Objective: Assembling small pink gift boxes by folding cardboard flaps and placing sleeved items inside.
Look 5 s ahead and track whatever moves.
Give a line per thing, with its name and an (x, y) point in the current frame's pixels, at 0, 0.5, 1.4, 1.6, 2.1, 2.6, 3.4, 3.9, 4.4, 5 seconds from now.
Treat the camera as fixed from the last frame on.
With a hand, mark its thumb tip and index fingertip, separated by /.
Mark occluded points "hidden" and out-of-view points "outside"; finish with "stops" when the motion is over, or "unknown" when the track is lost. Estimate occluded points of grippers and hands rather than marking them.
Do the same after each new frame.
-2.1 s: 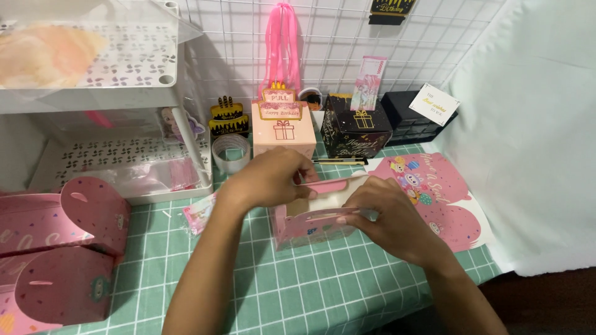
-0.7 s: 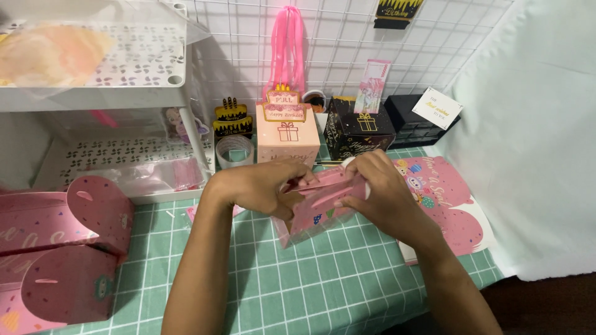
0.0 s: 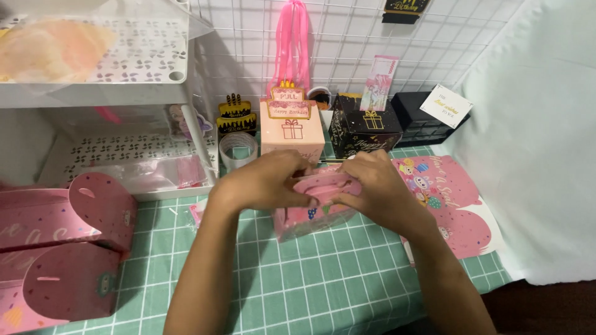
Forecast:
pink gable gift box: (317, 205) (314, 201) (316, 202) (316, 202) (318, 203) (317, 202) (322, 198) (323, 199) (319, 201) (331, 197)
left hand: (310, 206)/(301, 190) (301, 188)/(300, 181) (297, 192)/(298, 182) (299, 187)/(302, 183) (297, 187)/(305, 181) (283, 180)/(290, 177) (297, 190)/(295, 186) (316, 185)/(315, 188) (311, 182)/(305, 195) (311, 189)/(312, 186)
right hand: (331, 202)/(343, 185) (320, 185)/(323, 177) (329, 188)/(324, 183) (329, 188)/(322, 187) (334, 187)/(327, 186) (335, 187)/(330, 186) (341, 178)/(341, 173) (342, 173)/(340, 167) (365, 187)/(377, 153) (364, 187)/(371, 177)

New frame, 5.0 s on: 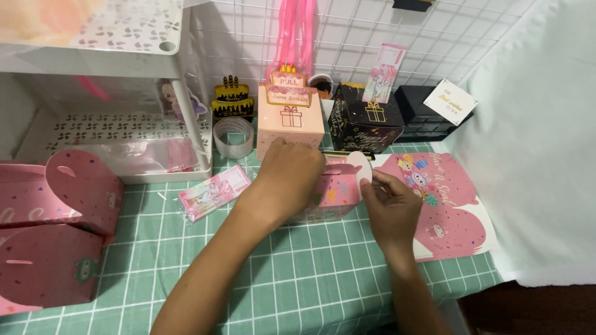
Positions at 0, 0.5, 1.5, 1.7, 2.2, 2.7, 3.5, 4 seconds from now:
pink gable gift box: (328, 190) (317, 187) (315, 187) (315, 189) (316, 188) (316, 185) (317, 186) (308, 186)
left hand: (308, 180)/(309, 177) (347, 171)/(348, 167) (341, 170)/(348, 171) (344, 172)/(348, 172) (345, 167)/(350, 168) (335, 170)/(345, 172) (327, 175)/(334, 171) (273, 174)/(282, 137)
right hand: (363, 181)/(371, 171) (364, 177)/(369, 166) (363, 174)/(365, 167) (363, 175)/(366, 168) (363, 176)/(366, 167) (369, 172)/(367, 163) (359, 174)/(356, 167) (357, 154)/(356, 139)

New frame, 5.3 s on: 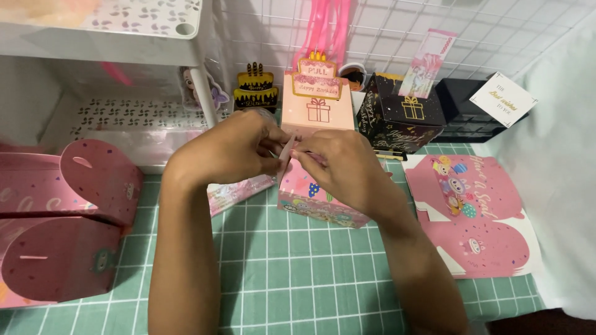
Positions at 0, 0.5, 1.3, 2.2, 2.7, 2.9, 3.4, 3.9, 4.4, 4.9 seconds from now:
pink gable gift box: (324, 191) (324, 191) (332, 191) (332, 191) (334, 187) (338, 187) (342, 191) (338, 198) (337, 194) (343, 196)
left hand: (281, 167)/(291, 156) (286, 159)/(298, 162) (281, 149)/(285, 153) (299, 168)/(308, 154) (299, 208)/(314, 135) (303, 206)/(319, 144) (314, 192)/(323, 136) (297, 171)/(307, 163) (295, 169)/(302, 162) (307, 169)/(309, 170)
right hand: (301, 155)/(296, 154) (297, 153)/(294, 156) (308, 160)/(302, 161) (315, 162)/(314, 168) (320, 149)/(316, 149) (328, 151)/(332, 162) (329, 141)/(334, 154) (324, 163)/(328, 168) (319, 167)/(318, 170) (410, 168)/(402, 170)

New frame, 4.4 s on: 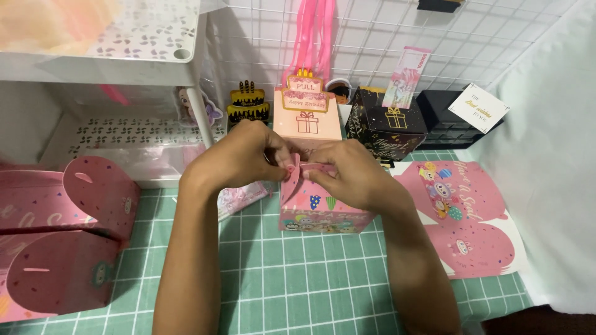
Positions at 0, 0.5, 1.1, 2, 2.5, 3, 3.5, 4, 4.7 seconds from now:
pink gable gift box: (326, 199) (331, 204) (330, 205) (330, 213) (335, 215) (332, 216) (332, 213) (334, 214) (340, 215)
left hand: (285, 177)/(292, 171) (296, 177)/(299, 177) (296, 174)/(302, 173) (290, 179)/(296, 176) (288, 180)/(292, 175) (297, 220)/(313, 169) (321, 184)/(321, 184) stops
right hand: (308, 175)/(308, 178) (392, 172)/(385, 174) (385, 187)/(381, 178) (341, 176)/(341, 174) (350, 176)/(347, 173) (346, 184)/(344, 179) (351, 191)/(351, 184) (345, 187)/(335, 169) (352, 193)/(345, 172)

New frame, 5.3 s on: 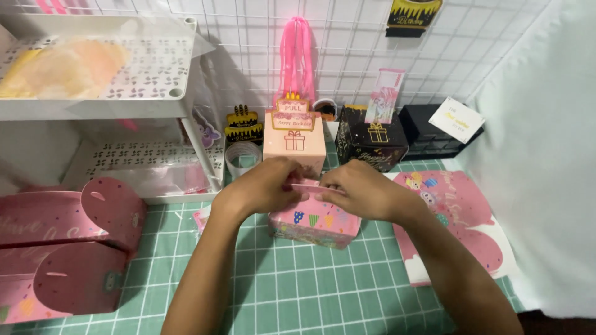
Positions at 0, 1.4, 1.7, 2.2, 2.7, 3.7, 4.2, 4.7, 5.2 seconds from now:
pink gable gift box: (315, 216) (470, 173) (464, 173) (459, 174) (487, 176) stops
pink banknote in clear sleeve: (205, 219) (205, 219) (205, 219) (205, 219) (205, 219) (227, 217) (234, 217) (256, 214) (261, 212)
left hand: (298, 200)/(301, 186) (389, 226)/(391, 203) (450, 214)/(450, 184) (453, 207)/(450, 180) (388, 217)/(389, 205) (245, 210)/(245, 188) (252, 211)/(253, 193) (279, 217)/(280, 202) (278, 231)/(273, 200)
right hand: (317, 195)/(327, 201) (503, 144)/(502, 149) (504, 142)/(503, 148) (493, 140)/(499, 149) (467, 124)/(459, 145) (270, 203)/(270, 203) (280, 213)/(271, 205) (346, 210)/(351, 216) (297, 202)/(300, 205)

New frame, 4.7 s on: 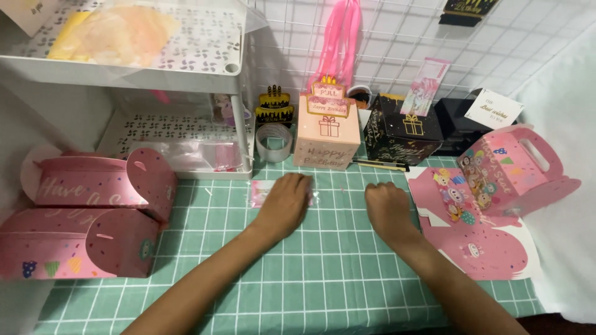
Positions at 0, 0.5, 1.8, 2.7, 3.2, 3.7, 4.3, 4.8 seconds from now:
pink banknote in clear sleeve: (281, 194) (285, 188) (287, 189) (300, 185) (305, 179) (314, 176) (312, 180) (305, 182)
left hand: (308, 198)/(309, 183) (308, 211)/(304, 180) (308, 207)/(308, 177) (313, 203)/(305, 170) (303, 197)/(297, 167) (290, 191)/(288, 169) (304, 193)/(304, 182) (287, 202)/(296, 196)
right hand: (372, 196)/(376, 202) (326, 185)/(328, 188) (321, 191)/(320, 183) (325, 184)/(324, 178) (332, 179)/(332, 174) (338, 172)/(342, 170) (334, 179)/(336, 167) (329, 184)/(334, 172)

